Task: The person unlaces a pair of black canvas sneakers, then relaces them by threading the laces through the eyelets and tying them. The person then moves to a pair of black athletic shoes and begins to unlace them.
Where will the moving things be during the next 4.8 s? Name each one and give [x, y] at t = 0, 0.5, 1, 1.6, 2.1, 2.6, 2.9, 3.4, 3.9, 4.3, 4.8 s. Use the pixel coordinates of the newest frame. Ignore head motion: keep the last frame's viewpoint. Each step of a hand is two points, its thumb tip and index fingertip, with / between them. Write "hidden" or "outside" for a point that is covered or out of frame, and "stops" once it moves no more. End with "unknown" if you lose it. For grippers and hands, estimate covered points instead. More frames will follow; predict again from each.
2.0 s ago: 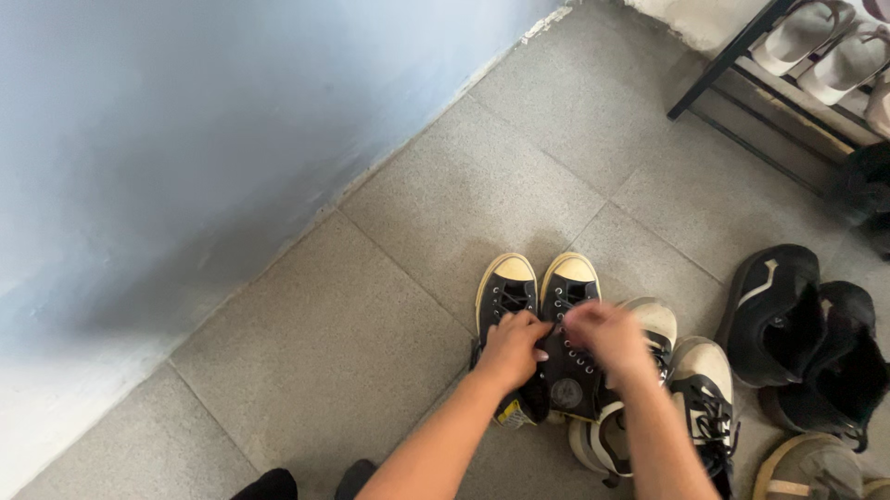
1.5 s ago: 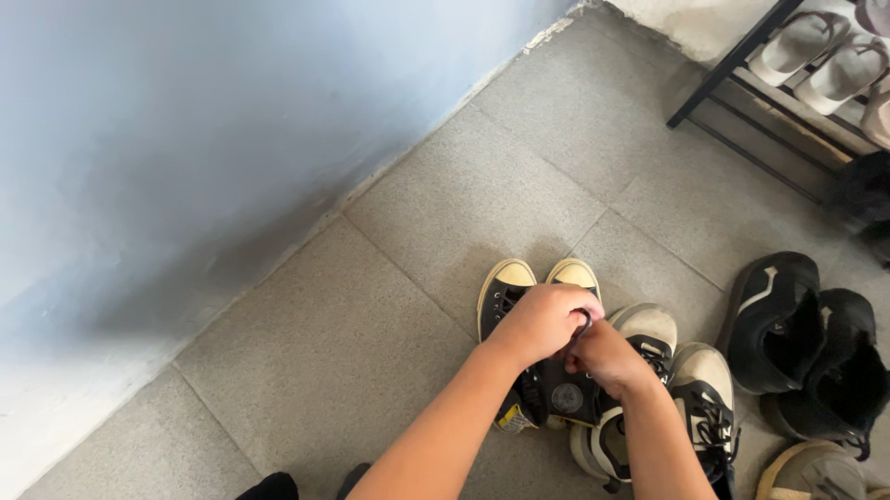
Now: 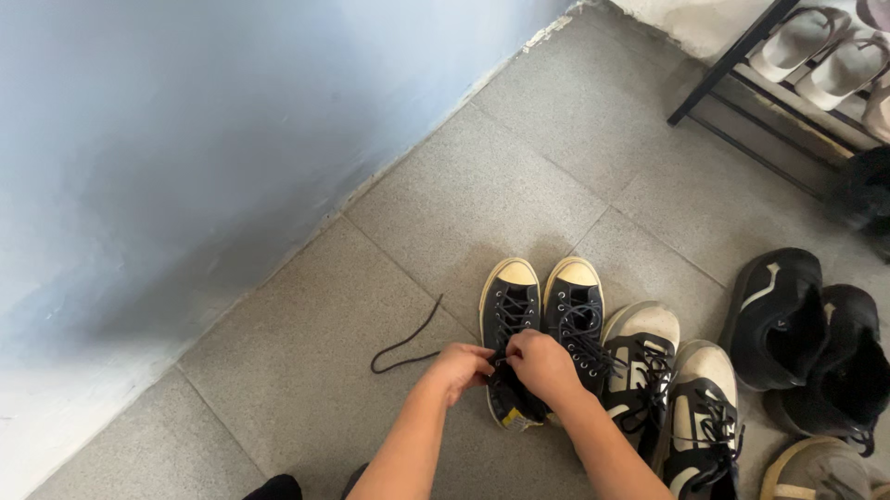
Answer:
black canvas sneaker lace: [480, 361] [488, 363] [488, 304] [461, 350] [467, 350] [495, 319] [483, 344] [489, 347] [547, 365] [589, 332] [559, 339]
left hand: [489, 368]/[498, 356] [491, 358]/[500, 356] [469, 281]/[483, 277] [435, 347]/[430, 341] [448, 312]/[434, 302] [492, 311]/[489, 306] [537, 355]/[539, 356] [532, 362]/[536, 364] [539, 358]/[549, 346] [566, 329]/[564, 331] [514, 350]/[482, 335]
right hand: [512, 359]/[514, 355] [506, 362]/[507, 358] [490, 355]/[493, 339] [485, 343]/[480, 338] [519, 370]/[528, 363] [539, 371]/[537, 368] [561, 375]/[551, 368] [566, 368]/[551, 368] [560, 368]/[555, 369] [652, 291]/[639, 281] [606, 330]/[612, 314]

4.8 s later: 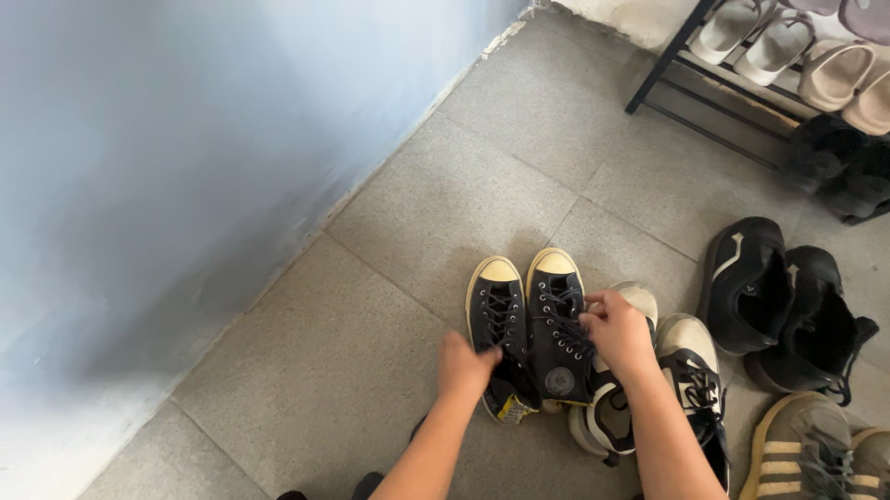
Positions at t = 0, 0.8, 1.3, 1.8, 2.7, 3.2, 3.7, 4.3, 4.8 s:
black canvas sneaker lace: [535, 333] [490, 363] [464, 326] [467, 374] [517, 320] [507, 347] [471, 366] [477, 364] [532, 353]
left hand: [494, 350]/[462, 339] [477, 375]/[491, 360] [443, 280]/[453, 280] [468, 331]/[472, 336] [503, 316]/[505, 313] [508, 327]/[516, 327] [519, 361]/[516, 367] [523, 367]/[514, 367] [519, 346]/[520, 336]
right hand: [577, 319]/[582, 303] [499, 364]/[499, 360] [506, 343]/[492, 326] [487, 372]/[474, 356] [546, 283]/[548, 268] [519, 362]/[523, 348] [537, 371]/[530, 369] [538, 369]/[530, 367] [555, 338]/[549, 341]

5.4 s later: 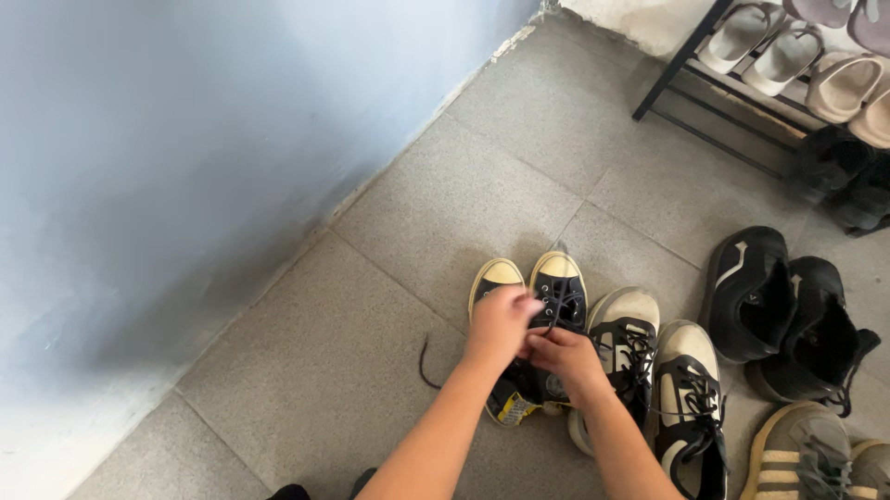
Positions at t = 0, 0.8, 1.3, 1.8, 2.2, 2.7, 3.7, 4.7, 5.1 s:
black canvas sneaker lace: [548, 322] [526, 333] [514, 329] [517, 325] [504, 353] [507, 342] [518, 323] [498, 331] [508, 334]
left hand: [537, 303]/[529, 296] [530, 325]/[533, 316] [519, 337]/[515, 326] [508, 320]/[507, 323] [456, 335]/[445, 336] [483, 305]/[492, 315] [512, 333]/[526, 326] [491, 327]/[497, 313] [501, 335]/[509, 327]
right hand: [536, 339]/[527, 332] [513, 338]/[510, 341] [527, 332]/[521, 328] [535, 322]/[529, 322] [549, 351]/[551, 346] [536, 333]/[542, 339] [522, 336]/[518, 322] [520, 340]/[511, 334] [519, 336]/[519, 326]

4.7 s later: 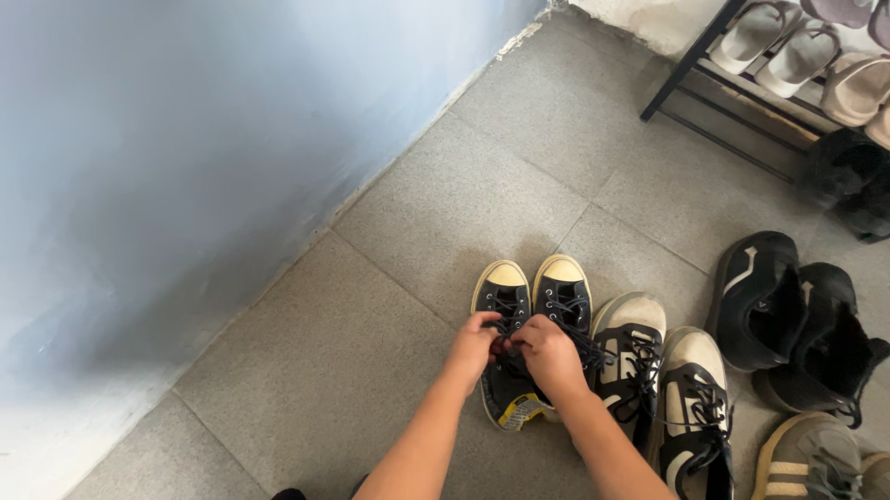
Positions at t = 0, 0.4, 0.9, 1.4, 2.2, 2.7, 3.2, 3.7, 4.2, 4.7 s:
black canvas sneaker lace: [502, 336] [513, 339] [507, 348] [517, 362] [615, 298] stops
black athletic shoe with white stripe: [758, 299] [758, 299] [758, 299] [758, 299] [758, 299] [758, 299] [758, 299] [762, 314] [796, 315] [839, 312]
black athletic shoe with white stripe: [823, 336] [823, 336] [823, 336] [823, 336] [823, 336] [823, 336] [823, 336] [802, 357] [801, 358] [792, 368]
left hand: [495, 331]/[502, 317] [505, 339]/[514, 332] [471, 328]/[469, 335] [487, 337]/[477, 338] [646, 352]/[639, 344] [789, 392]/[779, 383] [842, 397]/[857, 360] [828, 420]/[825, 403] [831, 422]/[823, 408] [844, 419]/[817, 399]
right hand: [525, 346]/[516, 339] [524, 341]/[524, 332] [540, 353]/[541, 352] [559, 366]/[564, 362] [721, 381]/[724, 370] outside outside outside [889, 395]/[881, 388] outside

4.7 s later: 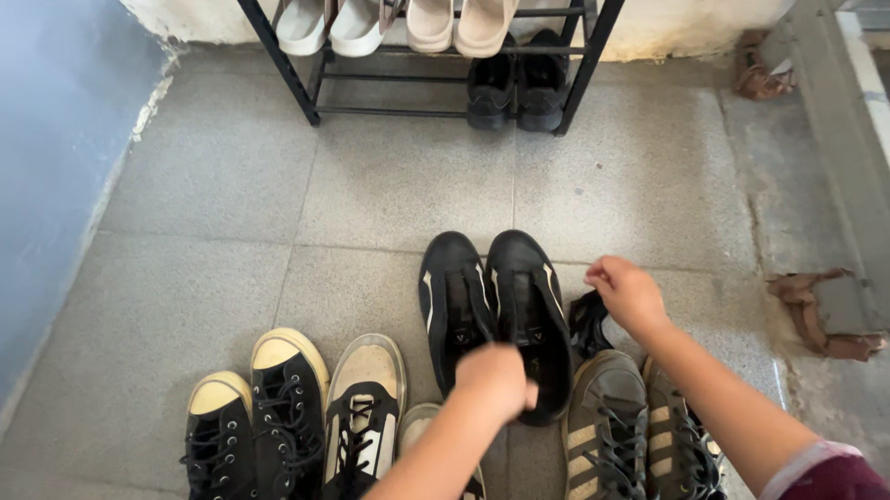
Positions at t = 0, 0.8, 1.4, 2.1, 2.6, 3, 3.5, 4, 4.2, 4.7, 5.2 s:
black athletic shoe with white stripe: [456, 308] [484, 322] stops
flat black shoelace: [590, 317] [587, 293] [585, 311] [591, 303] [593, 282] [594, 282] [591, 288] [478, 253] [429, 217] [506, 282] [519, 220]
left hand: [530, 398]/[509, 385] [535, 271]/[535, 257] [529, 279]/[530, 278] [520, 279]/[516, 279] [500, 288]/[499, 275] [503, 291]/[498, 275] [501, 277]/[503, 278] [430, 222]/[435, 224] [378, 166]/[380, 161] [491, 268]/[497, 272] [508, 195]/[509, 196]
right hand: [590, 279]/[595, 273] [574, 243]/[569, 238] [552, 269]/[547, 268] [532, 286]/[524, 267] [527, 282]/[527, 280] [523, 280]/[521, 278] [516, 278]/[517, 274] [509, 298]/[501, 275] [509, 296]/[504, 276] [523, 296]/[516, 272] [551, 285]/[562, 291]

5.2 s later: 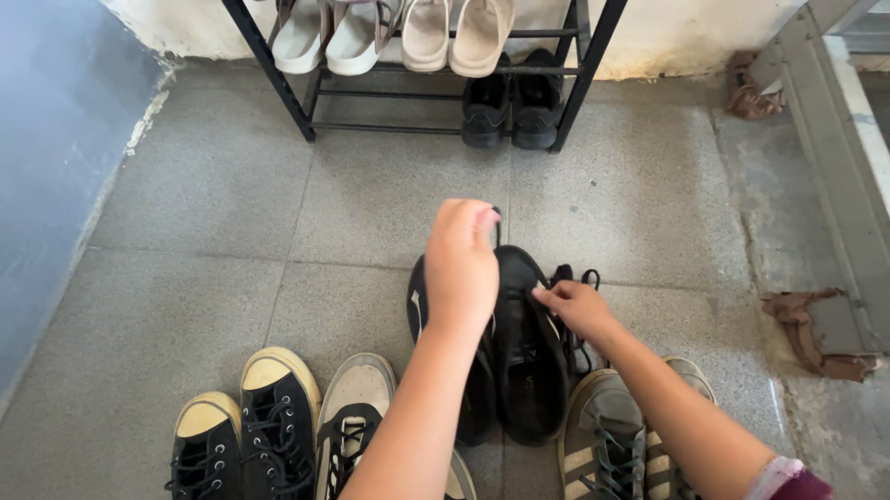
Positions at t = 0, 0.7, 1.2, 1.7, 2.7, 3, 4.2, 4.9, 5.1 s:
flat black shoelace: [498, 236] [574, 310] [573, 308] [590, 277] [545, 217] [559, 202] [565, 256] [525, 223] [512, 216]
left hand: [487, 212]/[489, 212] [528, 274]/[528, 250] [542, 278]/[549, 263] [574, 247]/[588, 226] [432, 218]/[437, 208] [445, 233]/[444, 209] [548, 200]/[520, 152] [539, 187]/[555, 206] [534, 178]/[549, 195]
right hand: [539, 299]/[551, 304] [570, 265]/[561, 242] [555, 291]/[541, 276] [603, 241]/[593, 229] [655, 225]/[654, 215] [660, 187]/[659, 180] [551, 217]/[534, 228] [509, 283]/[509, 275] [514, 298]/[516, 287]

